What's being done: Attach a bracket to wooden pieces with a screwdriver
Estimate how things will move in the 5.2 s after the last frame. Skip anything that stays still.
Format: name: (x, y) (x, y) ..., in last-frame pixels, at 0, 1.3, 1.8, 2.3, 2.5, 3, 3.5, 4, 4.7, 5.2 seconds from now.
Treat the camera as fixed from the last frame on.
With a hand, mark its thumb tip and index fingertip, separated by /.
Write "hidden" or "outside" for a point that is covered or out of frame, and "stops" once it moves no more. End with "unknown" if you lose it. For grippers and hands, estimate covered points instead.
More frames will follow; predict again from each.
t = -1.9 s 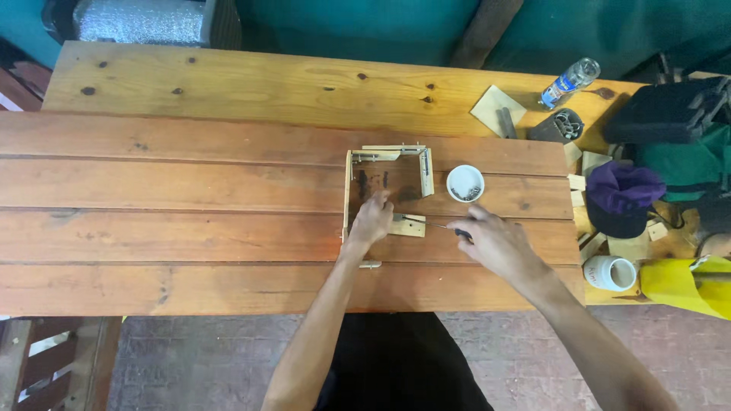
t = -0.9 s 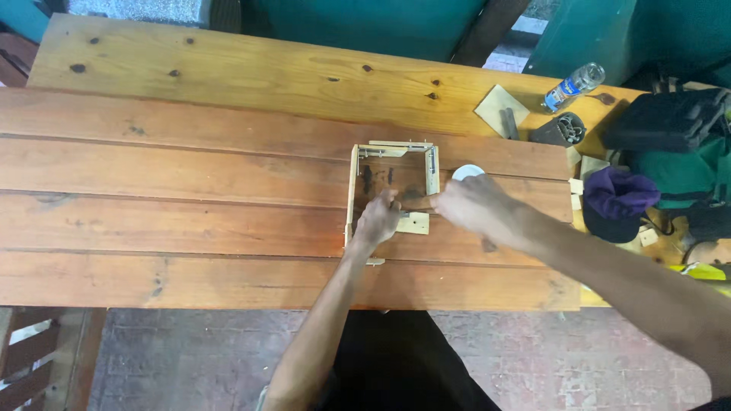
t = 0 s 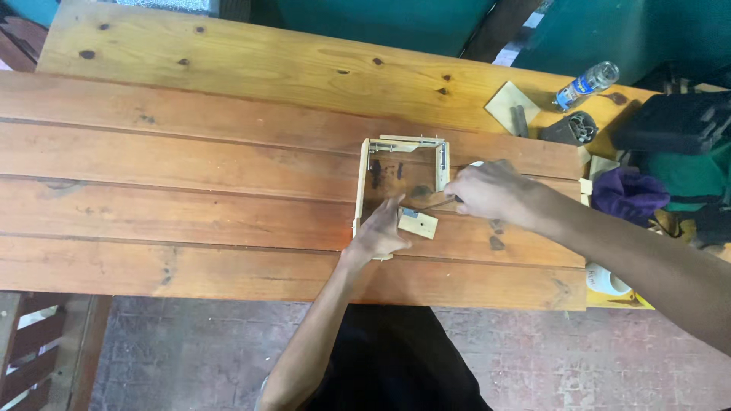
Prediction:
screwdriver with black and green handle: (445, 201) (433, 203) (424, 203) (435, 203) (439, 203) (437, 204) (435, 205) (432, 204) hidden hidden
left hand: (410, 244)/(403, 195) (398, 222)/(399, 208) stops
right hand: (459, 206)/(458, 201) (445, 203)/(455, 211) (443, 208)/(451, 219) (445, 204)/(453, 213) (449, 194)/(451, 200) (456, 208)/(462, 211) (456, 210)/(462, 210) (459, 202)/(458, 206) (435, 201)/(441, 207) (436, 196)/(436, 199)

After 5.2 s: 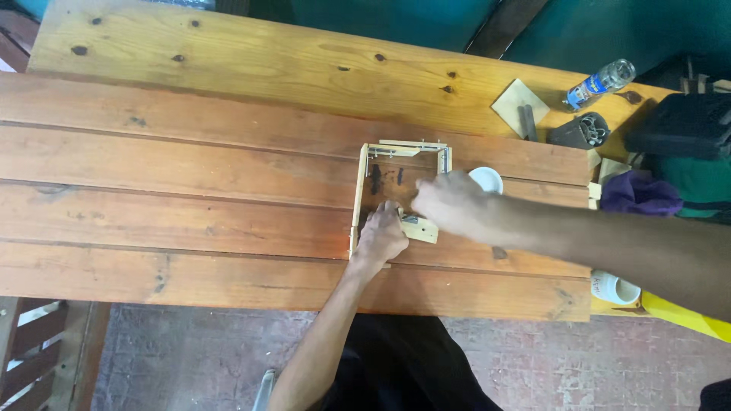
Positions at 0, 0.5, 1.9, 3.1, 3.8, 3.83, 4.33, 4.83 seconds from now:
screwdriver with black and green handle: hidden hidden hidden (479, 268) (430, 251) (425, 251) (451, 241) (433, 235)
right hand: (437, 209)/(436, 211) (435, 215)/(444, 220) (432, 212)/(438, 216) (470, 274)/(472, 264) (432, 270)/(436, 256) (428, 269)/(429, 258) (439, 265)/(438, 265) (429, 259)/(427, 255)

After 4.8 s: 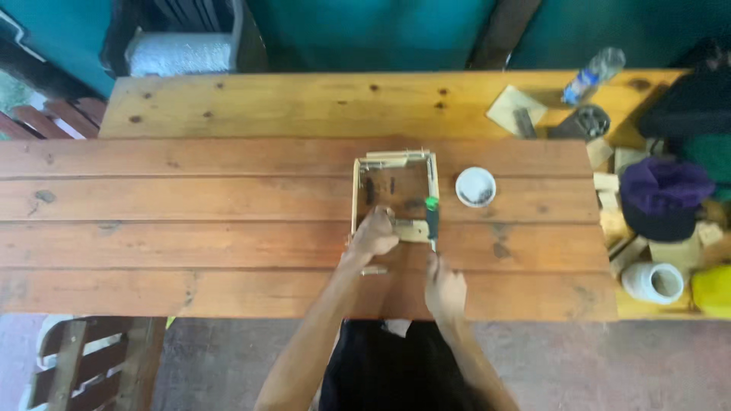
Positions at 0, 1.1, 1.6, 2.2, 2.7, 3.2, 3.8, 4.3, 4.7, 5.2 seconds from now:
screwdriver with black and green handle: (433, 237) (440, 247) (437, 244) (458, 216) (428, 208) (418, 208) (409, 209) stops
right hand: (430, 261)/(430, 258) (441, 265)/(443, 265) (430, 254)/(447, 247) (458, 222)/(479, 179) (431, 212)/(441, 193) (424, 214)/(429, 195) (417, 214)/(417, 195) stops

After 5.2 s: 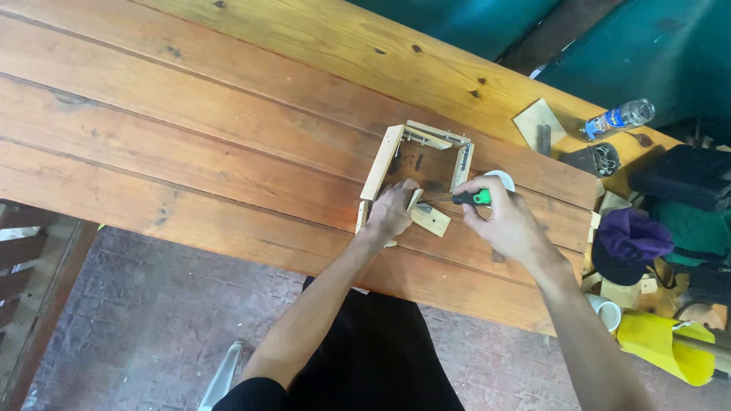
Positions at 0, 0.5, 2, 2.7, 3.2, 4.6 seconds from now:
screwdriver with black and green handle: (457, 200) (447, 198) (423, 197) (429, 195) (434, 197) (463, 240)
right hand: (467, 208)/(473, 188) (460, 198)/(453, 199) (437, 209)/(450, 214) (430, 203)/(431, 204) (462, 209)/(461, 214) (463, 248)/(457, 239)

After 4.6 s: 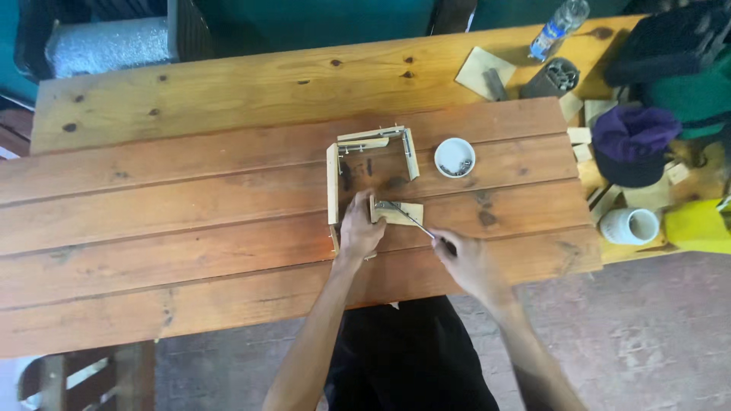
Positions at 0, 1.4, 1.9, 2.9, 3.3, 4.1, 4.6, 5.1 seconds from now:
screwdriver with black and green handle: (429, 234) (426, 247) (429, 246) (431, 256) (433, 256) (433, 252) (434, 256) (442, 250)
short wooden pieces joined by metal bracket: (394, 212) (407, 206) (408, 206) (399, 225) (402, 226) (399, 230) stops
left hand: (381, 220)/(373, 193) (376, 210)/(377, 200) (384, 208)/(387, 207) (376, 208)/(381, 195) (383, 212)/(384, 193) (381, 215)/(385, 202) stops
right hand: (430, 243)/(425, 235) (435, 265)/(430, 254) (434, 262)/(432, 251) (436, 274)/(430, 259) (440, 279)/(440, 265) (442, 269)/(437, 254) (438, 272)/(436, 257) (452, 262)/(444, 252)

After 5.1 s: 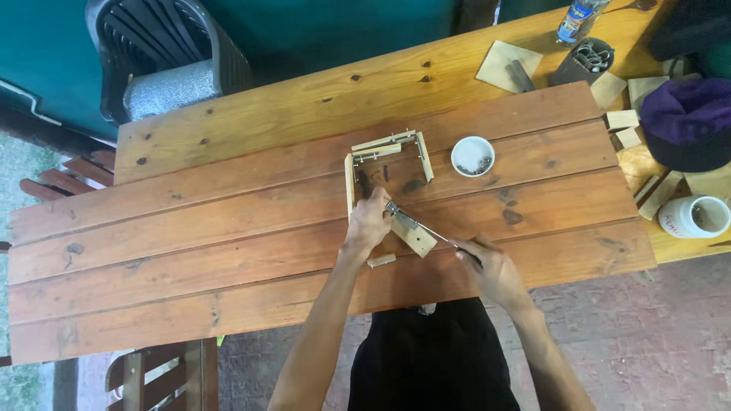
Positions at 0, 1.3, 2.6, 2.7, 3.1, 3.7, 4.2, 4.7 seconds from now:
screwdriver with black and green handle: (445, 241) (463, 238) (464, 230) (464, 230) (464, 230) (463, 228) (489, 220) (455, 231)
short wooden pieces joined by metal bracket: (408, 229) (410, 224) (431, 214) (432, 218) (432, 221) (417, 218) stops
left hand: (388, 213)/(390, 202) (391, 215)/(393, 203) (408, 213)/(419, 205) (412, 212)/(423, 205) (417, 209)/(421, 202) (409, 202)/(421, 187) (410, 226)/(406, 209) (400, 219)/(402, 213)
right hand: (457, 252)/(449, 243) (467, 256)/(470, 249) (436, 226)/(438, 211) (436, 228)/(440, 212) (430, 233)/(440, 218) (456, 234)/(461, 223) (478, 221)/(476, 225) (442, 215)/(444, 233)

